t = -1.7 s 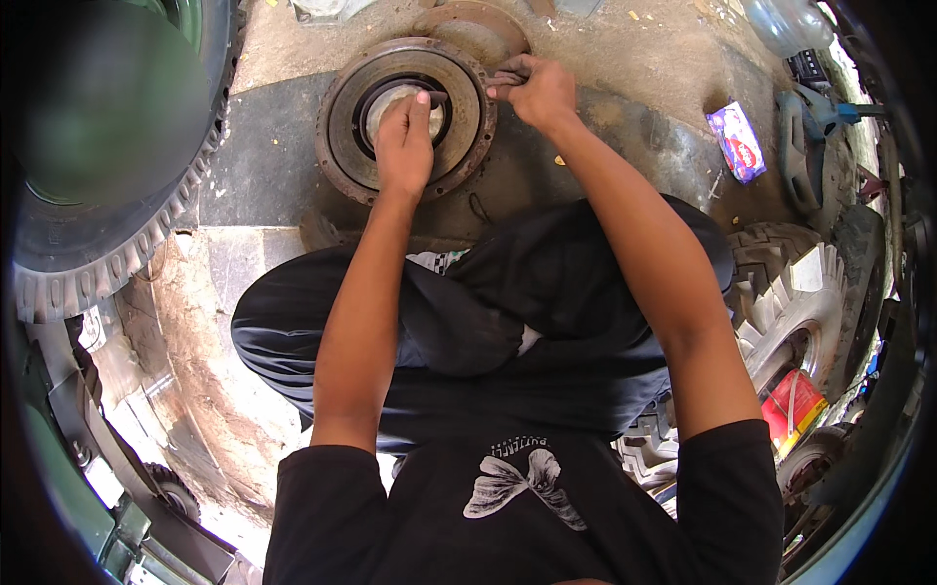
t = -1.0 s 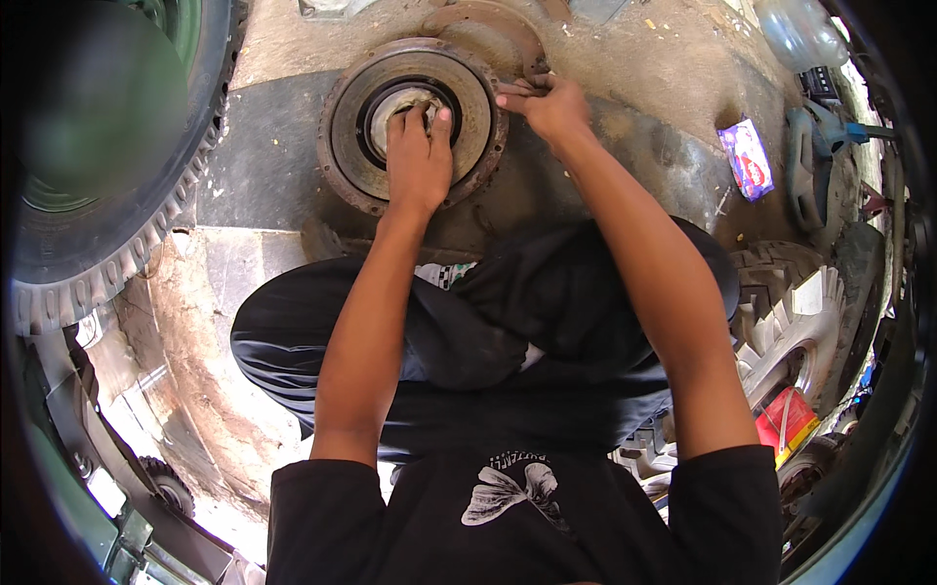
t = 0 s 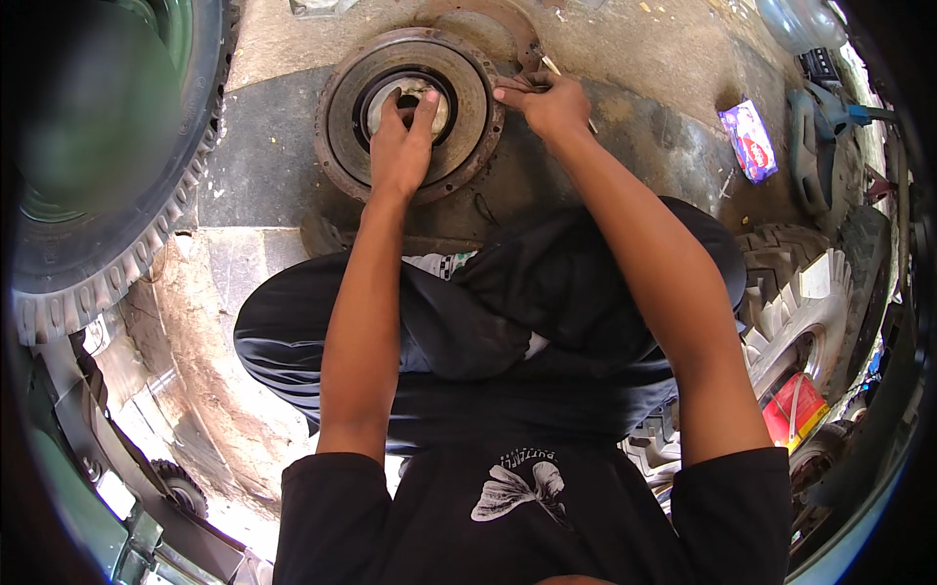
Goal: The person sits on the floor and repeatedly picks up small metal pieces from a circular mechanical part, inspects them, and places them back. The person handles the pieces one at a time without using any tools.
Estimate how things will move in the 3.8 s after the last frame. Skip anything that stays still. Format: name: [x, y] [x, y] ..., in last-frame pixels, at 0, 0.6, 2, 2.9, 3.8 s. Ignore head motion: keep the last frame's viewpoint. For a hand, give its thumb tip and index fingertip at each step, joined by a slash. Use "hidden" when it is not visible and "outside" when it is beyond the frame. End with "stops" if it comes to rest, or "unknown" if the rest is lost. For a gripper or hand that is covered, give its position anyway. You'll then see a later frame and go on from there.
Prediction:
small reddish-brown sandpaper piece: [514, 83] [513, 78] [516, 76] [515, 69] [500, 68]
left hand: [434, 93]/[393, 95] [443, 112]/[409, 96] [448, 116]/[409, 94] [440, 117]/[411, 93] [429, 113]/[410, 94]
right hand: [494, 96]/[526, 84] [491, 92]/[525, 78] [489, 82]/[522, 76] [492, 78]/[519, 77] [479, 70]/[510, 73]

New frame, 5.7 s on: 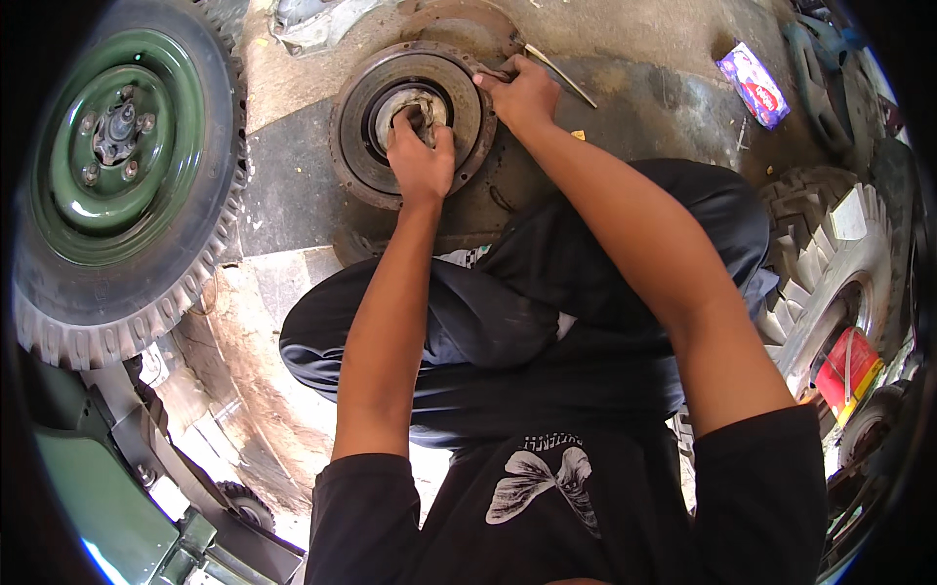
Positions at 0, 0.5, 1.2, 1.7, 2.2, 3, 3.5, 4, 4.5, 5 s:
small reddish-brown sandpaper piece: [495, 75] [498, 99] [495, 79] [497, 99] [502, 78] [502, 72] [547, 99] [444, 133] stops
left hand: [435, 127]/[410, 112] [429, 124]/[408, 112] [432, 121]/[402, 108] [431, 126]/[394, 110] [437, 119]/[396, 100] [430, 124]/[400, 106] [430, 117]/[407, 98] [427, 158]/[427, 125] [415, 142]/[416, 136] [403, 142]/[411, 127]
right hand: [472, 87]/[502, 86] [476, 103]/[503, 97] [477, 89]/[504, 85] [476, 103]/[504, 100] [478, 79]/[506, 81] [481, 76]/[511, 78] [528, 68]/[532, 70] [446, 114]/[442, 116] [459, 99]/[451, 105] [465, 97]/[461, 99]

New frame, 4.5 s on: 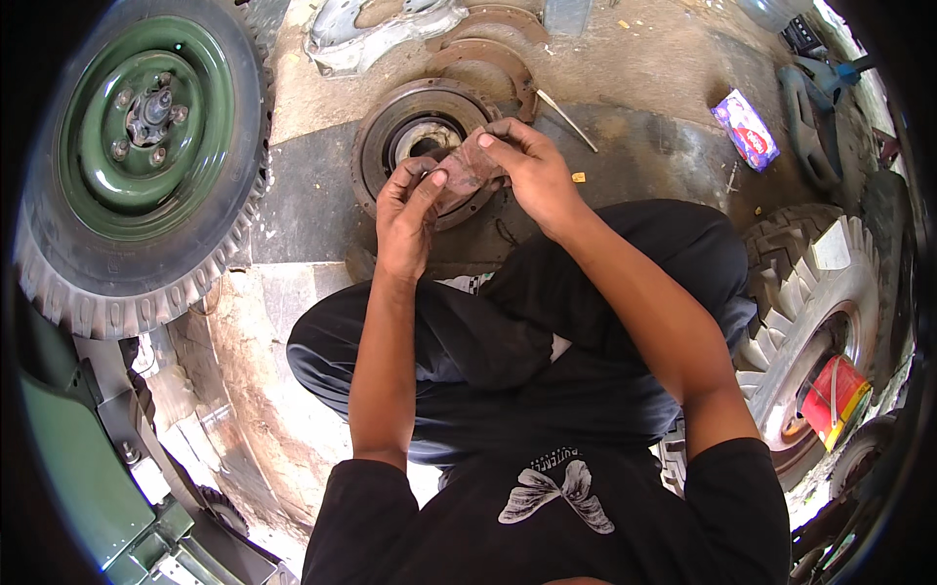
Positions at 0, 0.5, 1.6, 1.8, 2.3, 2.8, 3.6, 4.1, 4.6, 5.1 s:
small reddish-brown sandpaper piece: [466, 167] [467, 163] [452, 166] [448, 165] [446, 168] [451, 196] [460, 175] [464, 176] [443, 173] [438, 164]
left hand: [437, 173]/[438, 167] [426, 171]/[434, 158] [431, 171]/[434, 155] [431, 170]/[434, 158] [446, 174]/[440, 154] [444, 179]/[445, 169] [438, 171]/[440, 158] [459, 186]/[450, 164] [429, 171]/[428, 146] [436, 176]/[421, 144]
right hand: [480, 137]/[472, 142] [486, 136]/[481, 138] [457, 169]/[468, 135] [451, 177]/[460, 147] [453, 183]/[452, 163] [457, 191]/[456, 178] [470, 153]/[471, 140] [473, 158]/[473, 145] [461, 178]/[450, 162] [458, 173]/[455, 156]

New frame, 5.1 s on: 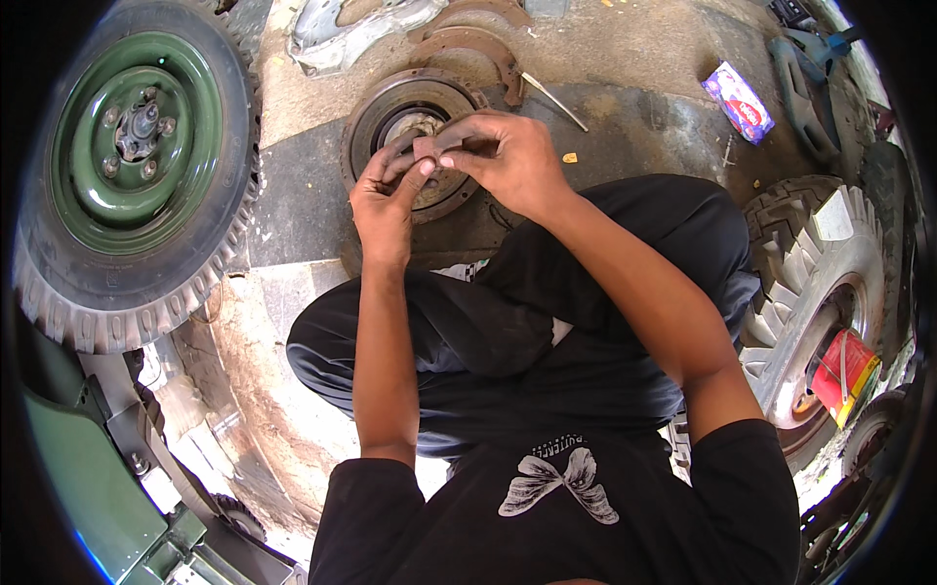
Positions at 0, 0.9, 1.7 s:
small reddish-brown sandpaper piece: [426, 152] [435, 161] [446, 169]
left hand: [425, 164]/[408, 134] [425, 168]/[420, 152] [430, 174]/[434, 159]

